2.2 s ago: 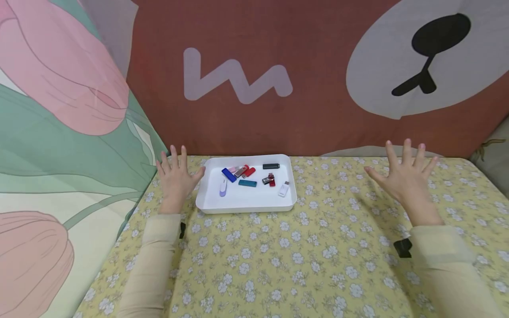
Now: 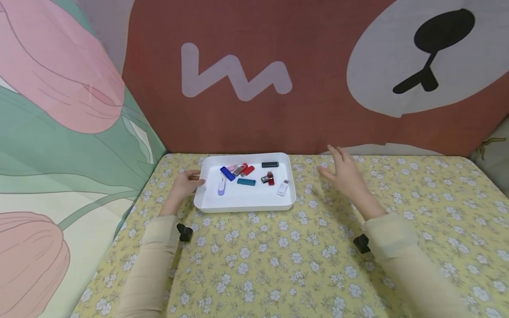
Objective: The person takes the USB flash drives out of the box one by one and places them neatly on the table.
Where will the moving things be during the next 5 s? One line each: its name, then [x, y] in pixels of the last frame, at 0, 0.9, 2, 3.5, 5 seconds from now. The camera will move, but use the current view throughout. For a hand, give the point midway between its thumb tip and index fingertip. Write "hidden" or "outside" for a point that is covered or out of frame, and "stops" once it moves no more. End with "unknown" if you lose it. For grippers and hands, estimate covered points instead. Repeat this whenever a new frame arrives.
red and black swivel USB drive: [268, 178] [268, 178] [268, 178] [262, 186] [276, 167]
right hand: [326, 156] [290, 165] [269, 177] [264, 184] [276, 161]

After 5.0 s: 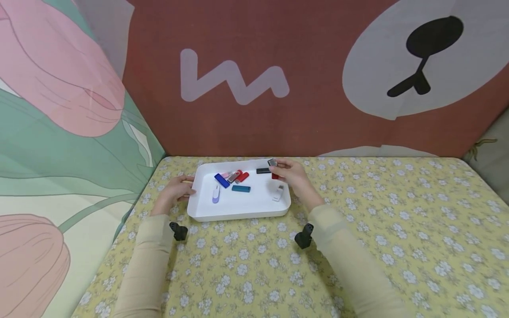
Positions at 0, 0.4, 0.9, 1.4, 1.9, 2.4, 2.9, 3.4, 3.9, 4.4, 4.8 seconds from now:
red and black swivel USB drive: [274, 170] [286, 166] [304, 167] [310, 171] [316, 172] [318, 174] [324, 175] stops
right hand: [274, 163] [290, 161] [310, 162] [315, 168] [322, 167] [324, 169] [330, 168] [332, 170] stops

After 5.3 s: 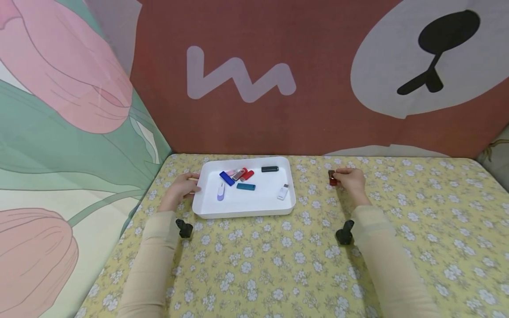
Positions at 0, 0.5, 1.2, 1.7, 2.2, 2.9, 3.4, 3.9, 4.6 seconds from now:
right hand: [338, 172] [339, 168] [296, 160] [267, 172] [259, 181] [253, 183] [251, 186] [252, 188] [253, 183]

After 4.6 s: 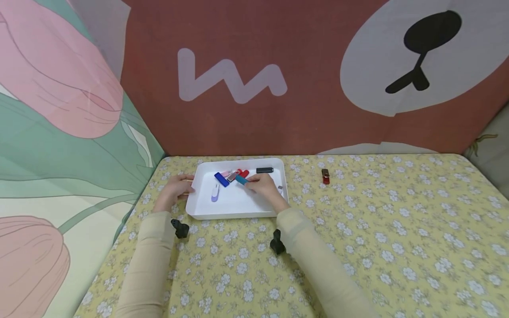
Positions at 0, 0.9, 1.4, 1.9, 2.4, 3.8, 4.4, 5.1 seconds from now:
teal USB drive: [242, 180] [256, 171] [271, 165] [293, 162] [309, 161] [340, 174] stops
right hand: [248, 184] [258, 167] [273, 162] [297, 157] [313, 156] [343, 167] stops

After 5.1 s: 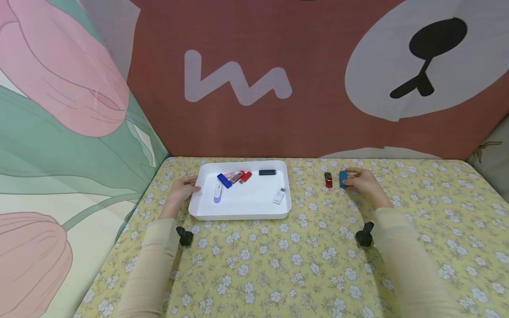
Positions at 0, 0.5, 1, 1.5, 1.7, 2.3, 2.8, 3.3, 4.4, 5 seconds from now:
right hand: [347, 174] [348, 176] [349, 176] [344, 163] [330, 161] [290, 170] [277, 183] [276, 191] [276, 196] [270, 201]

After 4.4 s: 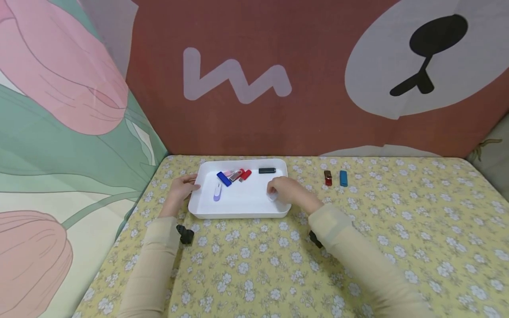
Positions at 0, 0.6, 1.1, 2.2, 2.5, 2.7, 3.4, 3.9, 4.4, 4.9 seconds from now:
white USB drive: [274, 195] [269, 197] [269, 197] [271, 176] [275, 172] [278, 170] [300, 163] [313, 163] [329, 161] [343, 165]
right hand: [276, 195] [270, 199] [270, 199] [272, 174] [276, 170] [280, 167] [305, 159] [317, 157] [334, 155] [347, 159]

